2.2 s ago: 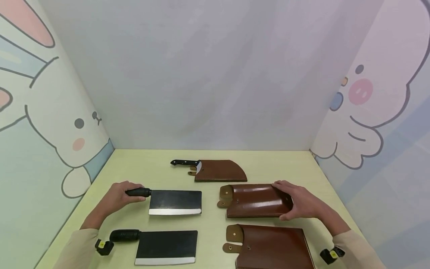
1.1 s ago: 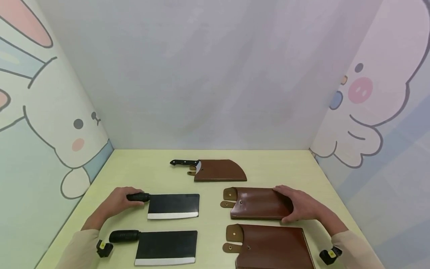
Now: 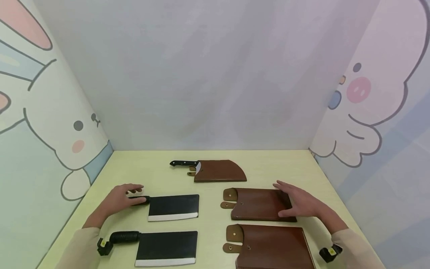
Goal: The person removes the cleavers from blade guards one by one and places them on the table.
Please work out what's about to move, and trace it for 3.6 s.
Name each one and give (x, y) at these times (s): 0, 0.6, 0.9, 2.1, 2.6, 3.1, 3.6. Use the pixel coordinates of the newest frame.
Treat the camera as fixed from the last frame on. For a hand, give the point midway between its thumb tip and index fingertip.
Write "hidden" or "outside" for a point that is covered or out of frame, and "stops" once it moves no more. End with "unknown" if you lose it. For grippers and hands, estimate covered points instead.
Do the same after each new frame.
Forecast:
left hand: (142, 196) (156, 171) (167, 167) (181, 163) stops
right hand: (278, 202) (267, 184) (256, 179) (227, 172) (225, 173) (225, 173) (228, 171)

